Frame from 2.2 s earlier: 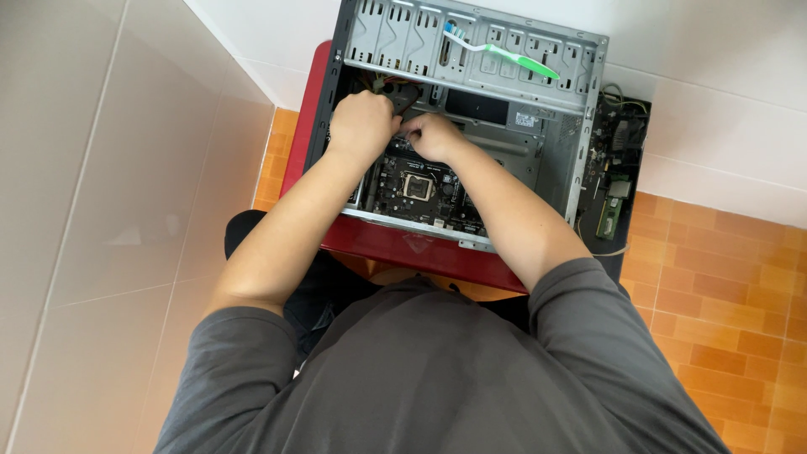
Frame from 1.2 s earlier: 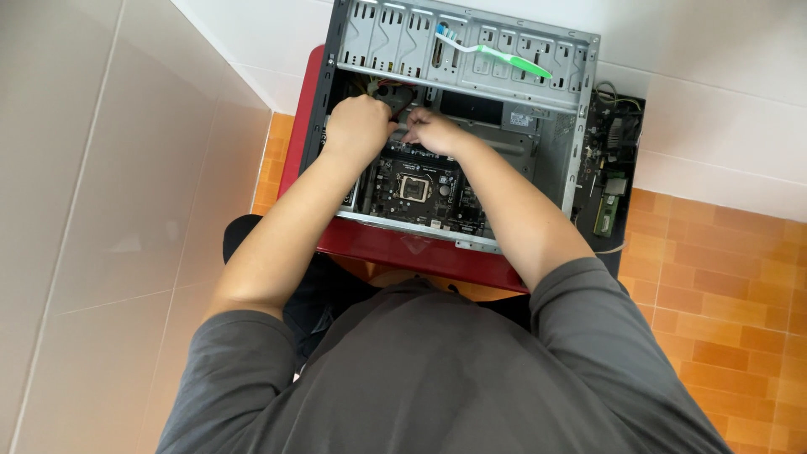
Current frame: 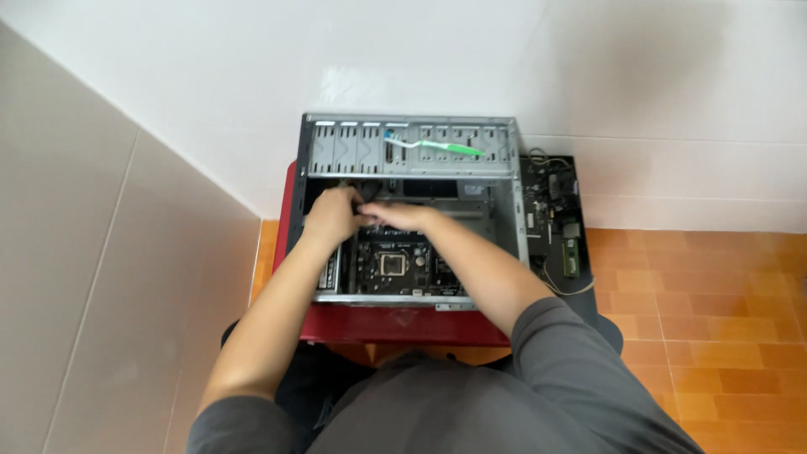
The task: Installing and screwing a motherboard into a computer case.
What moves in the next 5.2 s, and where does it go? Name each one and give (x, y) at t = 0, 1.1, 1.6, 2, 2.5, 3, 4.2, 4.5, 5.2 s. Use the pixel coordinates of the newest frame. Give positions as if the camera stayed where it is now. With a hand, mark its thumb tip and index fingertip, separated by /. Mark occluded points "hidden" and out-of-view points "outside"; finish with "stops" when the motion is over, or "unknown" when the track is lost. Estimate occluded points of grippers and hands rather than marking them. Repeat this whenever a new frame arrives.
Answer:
left hand: (366, 224)/(358, 204) (363, 225)/(364, 203) (369, 222)/(362, 204) (368, 222)/(360, 205) (364, 220)/(356, 204) (362, 221)/(361, 206) (359, 230)/(349, 211) (346, 232)/(358, 209) (352, 229)/(355, 216)

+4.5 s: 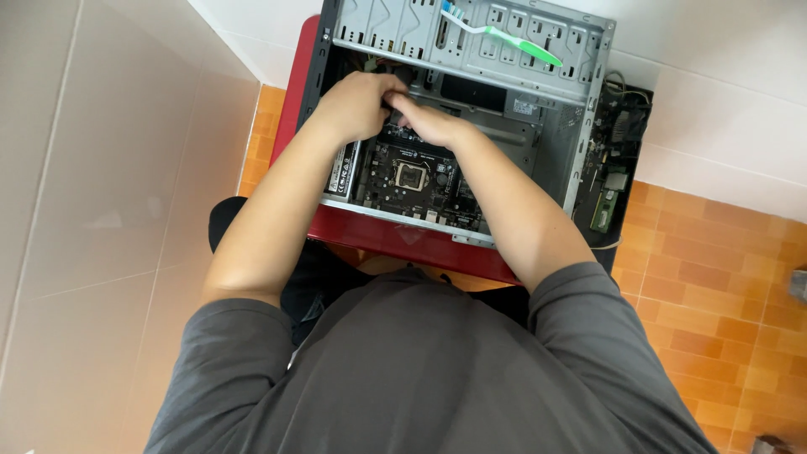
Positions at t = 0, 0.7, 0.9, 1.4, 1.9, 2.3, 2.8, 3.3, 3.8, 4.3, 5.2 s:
left hand: (377, 118)/(398, 93) (385, 116)/(392, 101) (382, 117)/(399, 91) (379, 110)/(392, 108) (377, 113)/(390, 106) (379, 118)/(387, 108) (386, 118)/(390, 102) (383, 113)/(388, 95) (391, 110)/(390, 94) (409, 111)/(407, 49) (391, 63)/(382, 24)
right hand: (392, 97)/(391, 105) (390, 97)/(385, 108) (392, 96)/(387, 111) (391, 101)/(387, 100) (391, 96)/(385, 100) (390, 99)/(383, 103) (384, 96)/(387, 113) (379, 92)/(387, 119) (386, 90)/(393, 116) (400, 114)/(389, 97) (388, 95)/(402, 99)

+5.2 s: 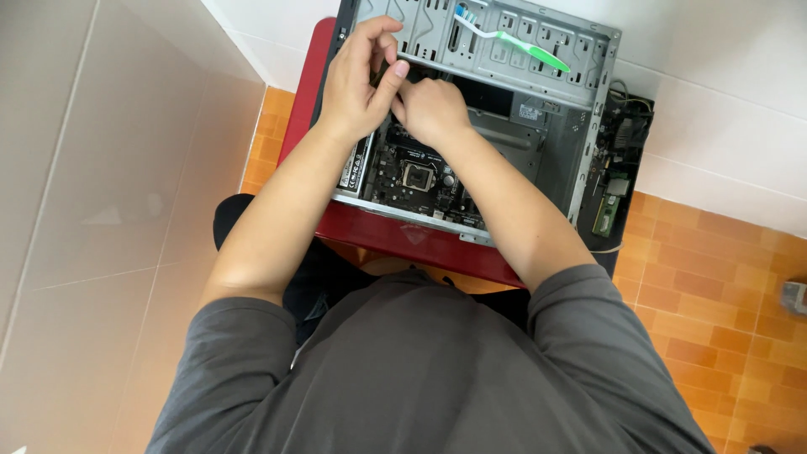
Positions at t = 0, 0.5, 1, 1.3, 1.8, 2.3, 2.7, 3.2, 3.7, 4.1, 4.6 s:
black-handled screwdriver: hidden hidden (406, 94) (409, 111) (409, 89) (409, 91) (407, 96) (407, 101) (401, 95) stops
left hand: (402, 62)/(395, 23) (400, 59)/(394, 24) (421, 109)/(417, 77) (407, 79)/(407, 61) (394, 71)/(407, 63) (390, 61)/(406, 49) (392, 61)/(407, 51) (410, 89)/(396, 86) (399, 106)/(392, 90) stops
right hand: (395, 95)/(408, 100) (398, 102)/(405, 98) (411, 113)/(403, 98) (401, 115)/(414, 119) (399, 115)/(405, 123) (402, 102)/(409, 93) (400, 109)/(405, 100) (400, 115)/(407, 116) (397, 112)/(406, 100) (404, 109)/(415, 108) (396, 113)/(403, 97)

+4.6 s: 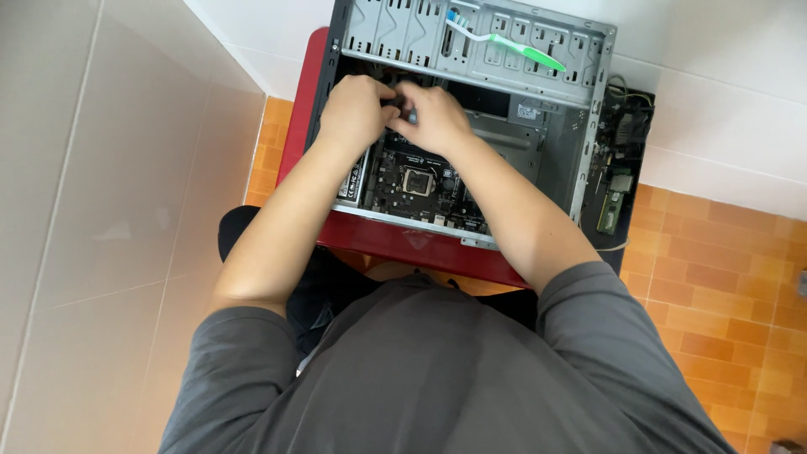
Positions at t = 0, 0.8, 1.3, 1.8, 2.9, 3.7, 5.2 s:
black-handled screwdriver: (396, 102) (395, 104) (400, 105) (395, 101) hidden hidden (394, 78)
left hand: (389, 115)/(388, 96) (388, 116)/(388, 100) (395, 116)/(397, 108) (392, 111)/(371, 113) (381, 115)/(366, 106) (377, 129)/(379, 64) (360, 141)/(350, 98)
right hand: (391, 121)/(398, 105) (393, 125)/(391, 97) (409, 95)/(398, 102) (400, 98)/(397, 109) (388, 112)/(380, 85) (389, 104)/(397, 93) (395, 91)/(406, 95)

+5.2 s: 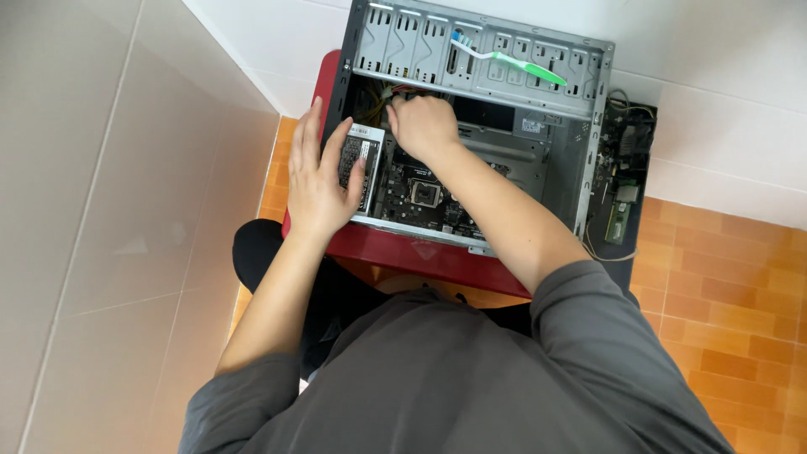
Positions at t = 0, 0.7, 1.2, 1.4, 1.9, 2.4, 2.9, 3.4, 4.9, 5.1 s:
black-handled screwdriver: (392, 101) (385, 116) (393, 111) (394, 115) (395, 106) (396, 95) (391, 94) (390, 93) (554, 182) (672, 243)
left hand: (362, 158)/(351, 119) (367, 163)/(359, 130) (370, 167)/(361, 134) (370, 169)/(360, 136) (373, 168)/(361, 129) (371, 168)/(358, 132) (370, 170)/(359, 134) (353, 234)/(341, 181) (449, 160)/(451, 162) (458, 156)/(453, 152)
right hand: (394, 113)/(404, 116) (391, 122)/(386, 114) (393, 121)/(393, 119) (399, 122)/(394, 119) (401, 109)/(399, 107) (395, 120)/(389, 110) (383, 121)/(378, 114) (386, 121)/(392, 115) (542, 197)/(546, 179) (655, 242)/(656, 229)

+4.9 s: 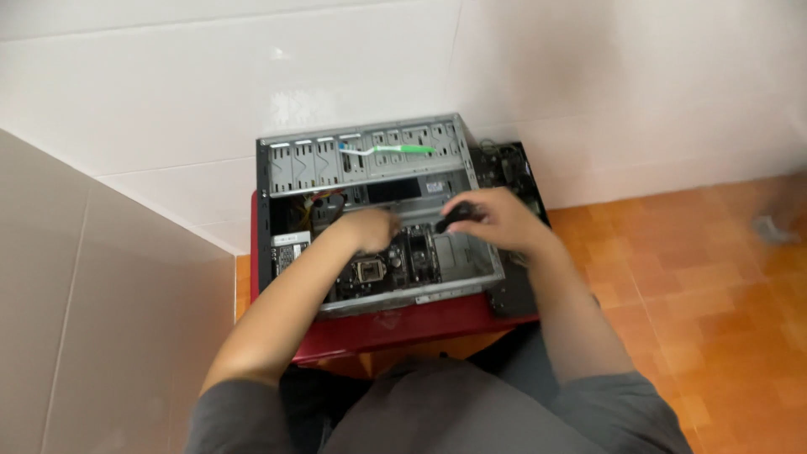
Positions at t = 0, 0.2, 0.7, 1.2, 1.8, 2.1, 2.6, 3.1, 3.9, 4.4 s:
black-handled screwdriver: (456, 216) (566, 223) (591, 290) (531, 300) (520, 302) (518, 301) (522, 302) (511, 306) (515, 307) (518, 307)
left hand: (389, 235)/(393, 236) (401, 230)/(398, 229) (396, 237)/(387, 236) (401, 238)/(392, 229) (399, 236)/(398, 232) (399, 235)/(399, 231) (400, 239)/(398, 231) (403, 244)/(397, 234) (414, 237)/(403, 229) (417, 235)/(407, 225)
right hand: (454, 230)/(450, 216) (554, 228)/(550, 218) (576, 288)/(586, 287) (529, 305)/(524, 299) (519, 313)/(514, 303) (519, 314)/(514, 302) (517, 310)/(513, 303) (507, 322)/(518, 311) (506, 321)/(513, 314) (507, 323)/(513, 315)

